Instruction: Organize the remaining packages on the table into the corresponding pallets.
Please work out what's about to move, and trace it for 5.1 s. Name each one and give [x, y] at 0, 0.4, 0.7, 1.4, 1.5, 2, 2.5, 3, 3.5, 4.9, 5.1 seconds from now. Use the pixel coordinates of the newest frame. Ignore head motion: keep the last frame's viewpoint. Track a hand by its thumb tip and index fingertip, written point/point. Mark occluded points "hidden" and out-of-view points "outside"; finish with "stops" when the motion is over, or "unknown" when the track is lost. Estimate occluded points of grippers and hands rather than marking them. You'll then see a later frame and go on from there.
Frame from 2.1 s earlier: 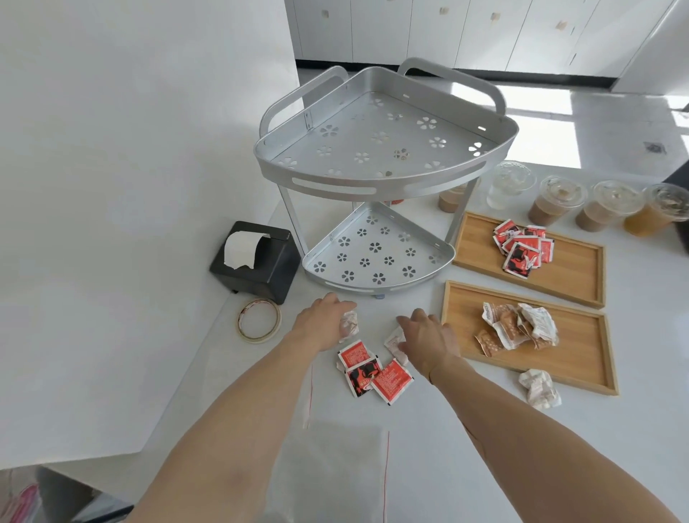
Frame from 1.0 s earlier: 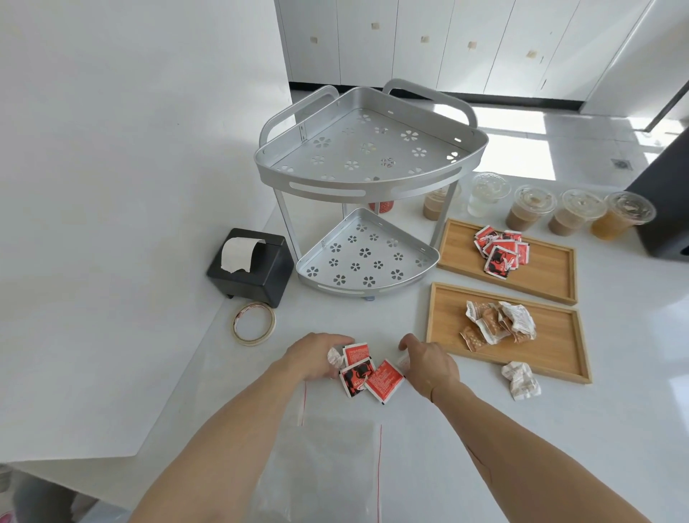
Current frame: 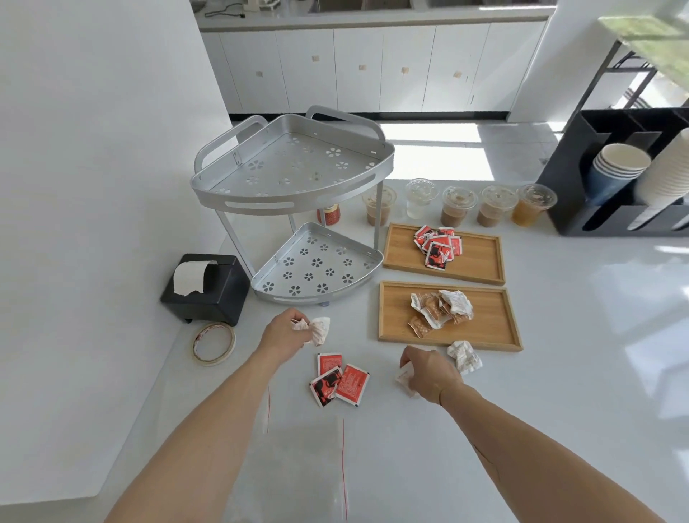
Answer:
white sachet bunch: [315, 329] [395, 343] [399, 350] [410, 308] [413, 308] [414, 312] [408, 308] stops
flat white sachets: [407, 377] [466, 371] [449, 358] [475, 323] [475, 319] [473, 315] [461, 296] [481, 310] stops
crumpled white sachet bunch: [465, 356] [461, 353] [455, 353] [482, 319] [481, 314] [481, 310] [490, 312] stops
red and black sachet bunch: [326, 380] [326, 380] [326, 380] [326, 380] [326, 380] [326, 380] [326, 380] [326, 380] [332, 373] [366, 341] [392, 306]
red sachet bunch: [352, 384] [352, 384] [352, 384] [352, 384] [352, 384] [352, 384] [352, 384] [352, 384] [351, 388] [499, 365] [514, 321]
left hand: [316, 333]/[312, 327] [394, 345]/[391, 341] [395, 353]/[395, 346] [403, 310]/[405, 294] [406, 306]/[404, 289] [411, 311]/[401, 283] [355, 331]/[351, 306] [319, 383]/[315, 363] [330, 388]/[325, 370] [365, 333]/[380, 334] [390, 293]/[405, 295]
right hand: [423, 378]/[407, 366] [469, 365]/[468, 351] [462, 361]/[458, 351] [488, 315]/[482, 308] [487, 309]/[480, 304] [483, 307]/[484, 297] [447, 318]/[448, 314] [371, 385]/[374, 357] [345, 392]/[349, 368] [507, 354]/[488, 352] [516, 310]/[502, 307]

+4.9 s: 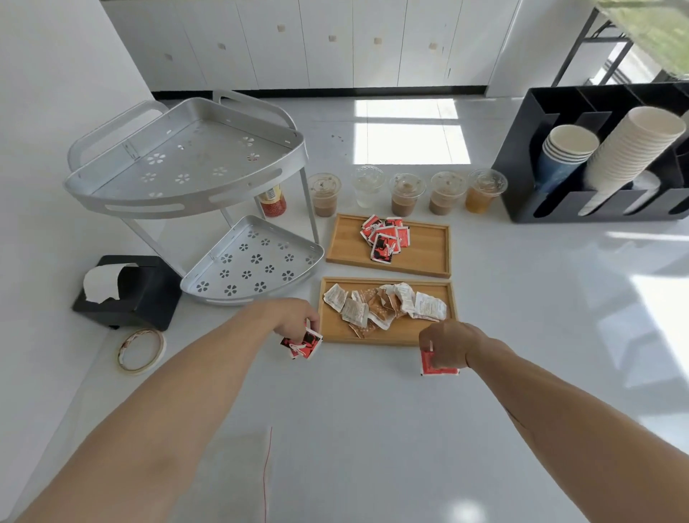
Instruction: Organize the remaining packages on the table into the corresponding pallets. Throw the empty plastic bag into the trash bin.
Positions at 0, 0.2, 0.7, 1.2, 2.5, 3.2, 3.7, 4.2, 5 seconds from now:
red and black sachet bunch: [303, 343] [331, 304] [348, 250] [360, 245] [352, 246] stops
red sachet bunch: [437, 363] [454, 316] [428, 258] [416, 256] [422, 254] stops
clear zip bag: [132, 419] [132, 419] [132, 419] [132, 419] [132, 419] [132, 419] [143, 418] [149, 416] [143, 417]
clear zip bag with red seal: [228, 477] [228, 477] [228, 477] [228, 477] [228, 477] [228, 477] [229, 475] [244, 468] [277, 395]
left hand: [295, 337]/[314, 336] [323, 293]/[341, 294] [343, 238]/[354, 238] [348, 238]/[354, 224] [207, 488]/[200, 476] outside/[97, 506] [99, 463]/[104, 423] [90, 448]/[115, 423] [97, 461]/[106, 449]
right hand: [441, 354]/[425, 351] [453, 307]/[441, 303] [430, 244]/[417, 244] [423, 244]/[420, 237] [312, 409]/[312, 390] [234, 460]/[239, 425] [239, 470]/[230, 420] [262, 425]/[259, 424] [284, 364]/[288, 371]

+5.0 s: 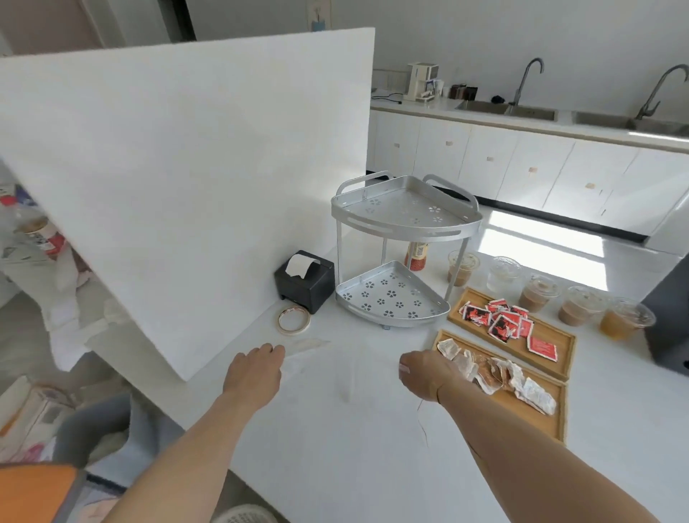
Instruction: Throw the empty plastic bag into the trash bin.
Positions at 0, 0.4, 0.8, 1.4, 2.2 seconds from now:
clear zip bag: [301, 354] [185, 424] outside outside outside
clear zip bag with red seal: [385, 394] [296, 402] [210, 481] outside outside
left hand: [274, 362]/[278, 359] [159, 434]/[157, 438] outside outside outside
right hand: [408, 366]/[406, 375] [303, 382]/[304, 388] [187, 458]/[182, 465] outside outside

